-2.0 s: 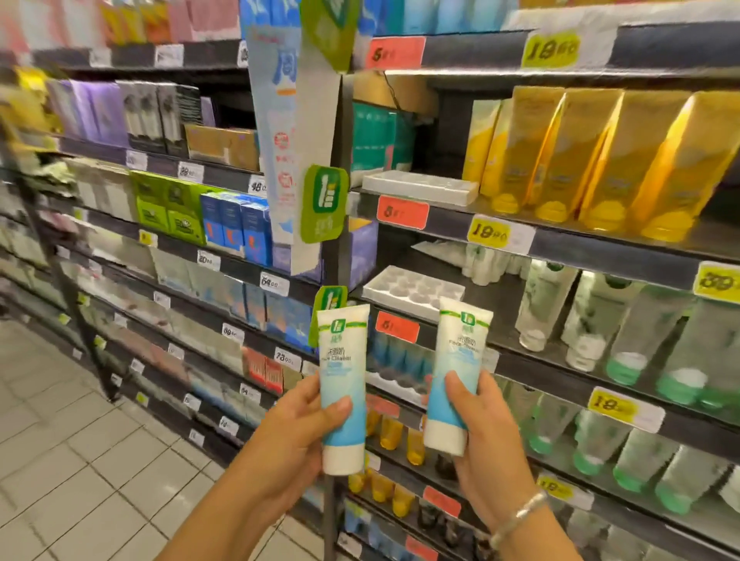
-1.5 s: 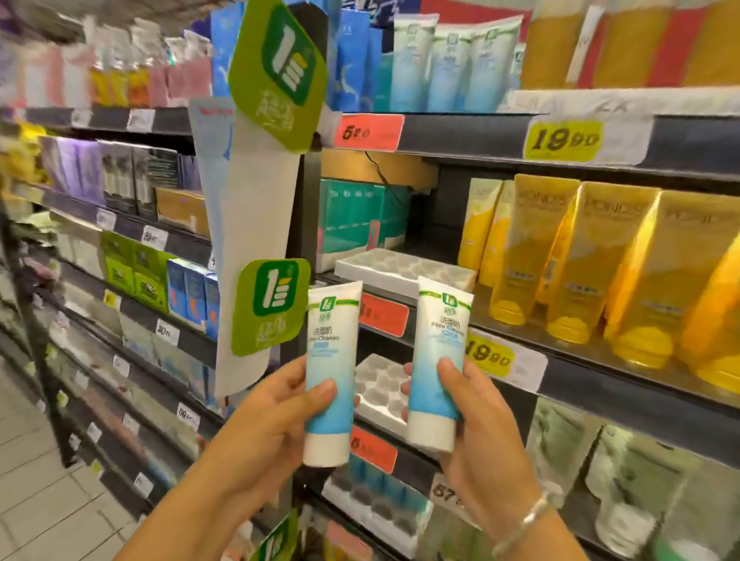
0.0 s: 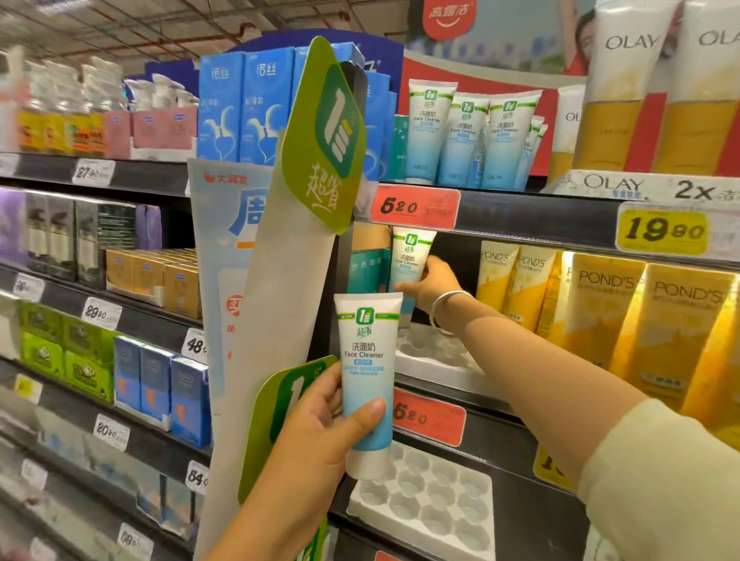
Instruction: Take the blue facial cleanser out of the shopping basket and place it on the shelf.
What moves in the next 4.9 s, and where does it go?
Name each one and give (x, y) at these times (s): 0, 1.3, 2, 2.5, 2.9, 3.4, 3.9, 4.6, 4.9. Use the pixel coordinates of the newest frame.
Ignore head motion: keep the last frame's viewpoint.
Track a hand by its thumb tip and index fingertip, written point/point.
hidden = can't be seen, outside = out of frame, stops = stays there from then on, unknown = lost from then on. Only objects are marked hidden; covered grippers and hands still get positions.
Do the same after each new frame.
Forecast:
blue and white cleanser tube: (368, 384) (429, 314) (449, 271) (447, 276) (432, 278) (418, 280) (418, 280) hidden hidden
left hand: (385, 411)/(368, 358) (440, 316)/(415, 294) (423, 317)/(420, 309) (420, 348)/(413, 328) (406, 343)/(403, 325) (411, 342)/(413, 332) (412, 339)/(417, 322) outside unknown
right hand: (389, 285)/(403, 268) (446, 280)/(429, 287) (438, 273)/(452, 260) (433, 275)/(442, 269) (420, 283)/(428, 276) (459, 359)/(460, 353) (461, 350)/(460, 333) outside unknown

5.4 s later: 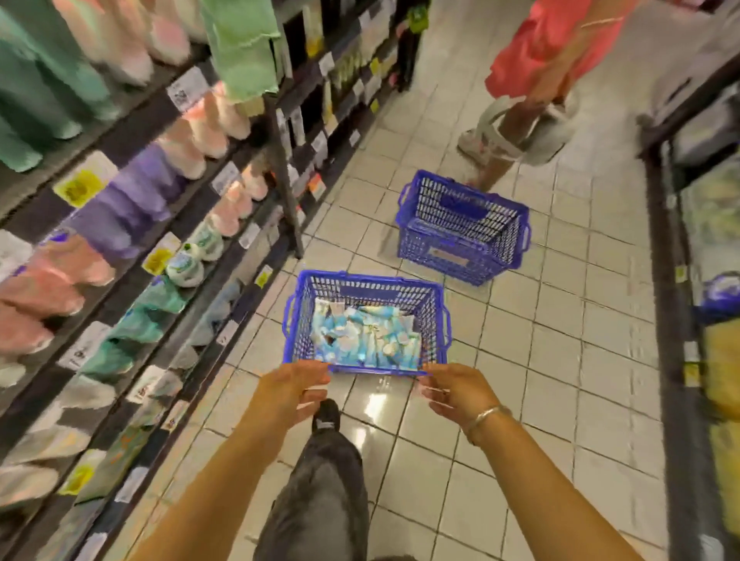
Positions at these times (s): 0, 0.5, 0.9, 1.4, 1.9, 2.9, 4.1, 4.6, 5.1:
blue and white cleanser tube: hidden (428, 328) (428, 328) (417, 330) (422, 329) (355, 191) hidden hidden hidden
blue and white cleanser tube: hidden (366, 302) (366, 302) (359, 310) (368, 320) (298, 208) hidden hidden hidden
left hand: (318, 364)/(327, 364) (366, 281)/(367, 284) (361, 304)/(364, 302) (362, 315)/(359, 318) (372, 323)/(369, 322) (281, 205)/(312, 213) unknown
right hand: (428, 373)/(424, 370) (444, 308)/(442, 304) (432, 317)/(431, 318) (412, 332)/(422, 333) (415, 335)/(429, 335) (346, 211)/(352, 199) unknown

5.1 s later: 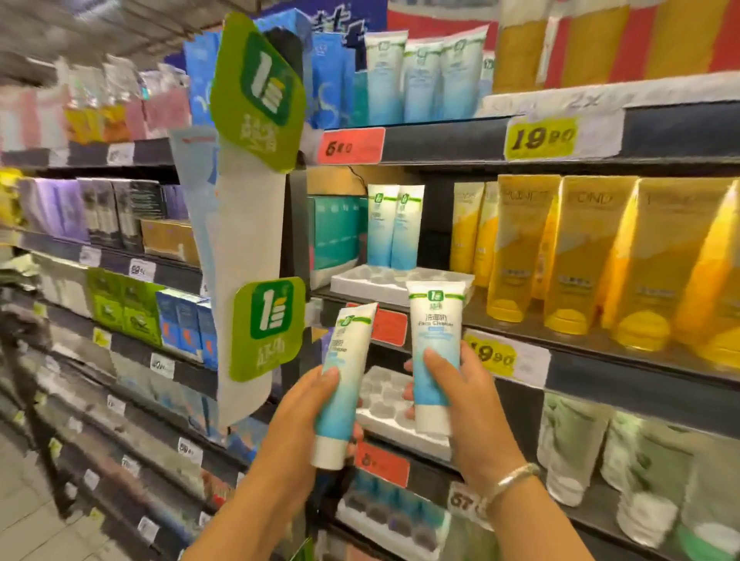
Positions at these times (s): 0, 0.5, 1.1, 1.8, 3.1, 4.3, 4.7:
blue and white cleanser tube: (435, 356) (444, 242) (449, 199) (438, 206) (427, 198) stops
blue and white cleanser tube: (343, 385) (367, 280) (358, 253) (357, 251) (458, 208) (467, 207) (468, 201)
left hand: (343, 378)/(358, 381) (371, 267)/(375, 274) (356, 238)/(372, 248) (351, 234)/(370, 240) (393, 217)/(392, 216) (410, 255)/(404, 255) (413, 242)/(413, 239)
right hand: (421, 350)/(419, 337) (432, 228)/(426, 228) (432, 198)/(453, 184) (420, 226)/(434, 211) (446, 194)/(462, 194) (453, 213)/(469, 201) (455, 207)/(471, 206)

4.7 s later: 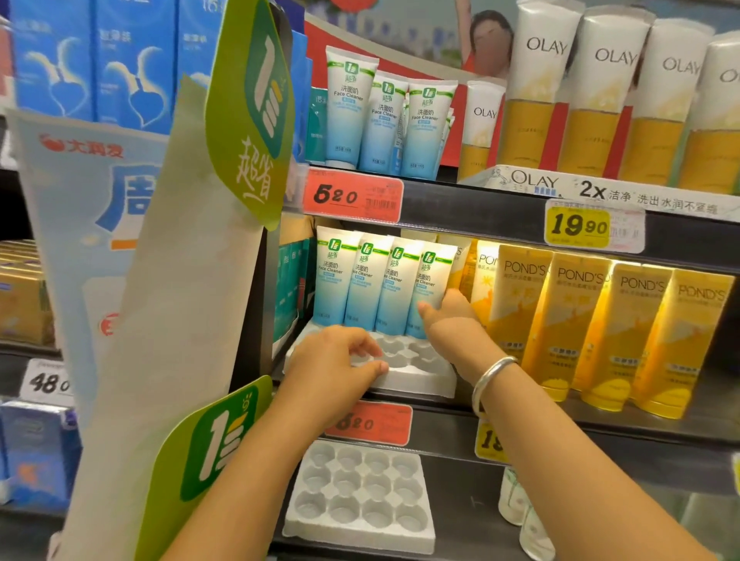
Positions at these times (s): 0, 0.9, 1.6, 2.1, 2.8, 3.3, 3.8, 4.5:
left hand: (391, 352)/(388, 345) outside unknown
right hand: (419, 297)/(430, 294) outside unknown

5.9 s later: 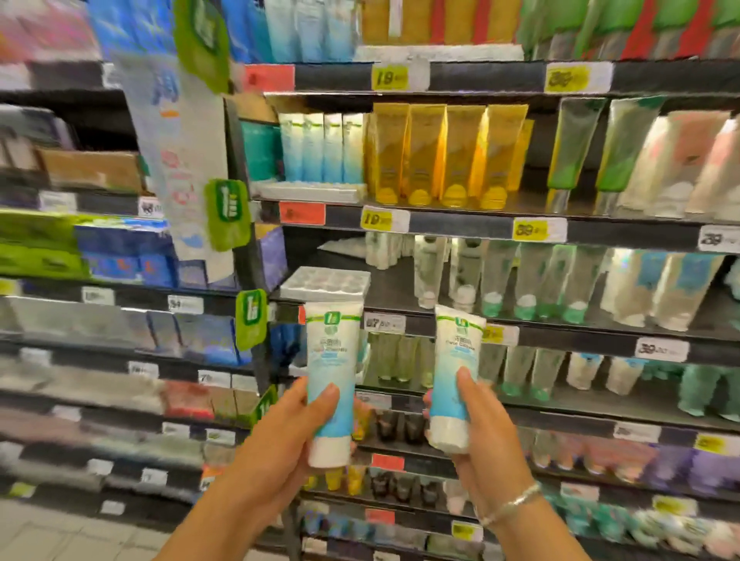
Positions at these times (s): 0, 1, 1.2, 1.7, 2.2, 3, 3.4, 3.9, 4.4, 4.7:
blue and white cleanser tube: (454, 378) (288, 139) (285, 132) (254, 131) (253, 139) (237, 119) stops
blue and white cleanser tube: (332, 383) (240, 203) (239, 197) (228, 207) (220, 195) (259, 130) (268, 130) (268, 130) (226, 115) (226, 115)
left hand: (339, 400)/(352, 384) (249, 210)/(257, 203) (251, 208)/(260, 197) (239, 216)/(246, 204) (233, 203)/(241, 193) (262, 137)/(255, 127) (261, 152)/(258, 131) (262, 148)/(261, 138) (256, 150)/(255, 143) (304, 254)/(302, 248)
right hand: (452, 373)/(435, 374) (273, 135)/(274, 139) (265, 142)/(277, 136) (238, 144)/(250, 134) (240, 151)/(257, 156) (254, 127)/(260, 127) (261, 138)/(273, 126) (255, 135)/(275, 143) (289, 128)/(287, 135) (352, 252)/(347, 256)

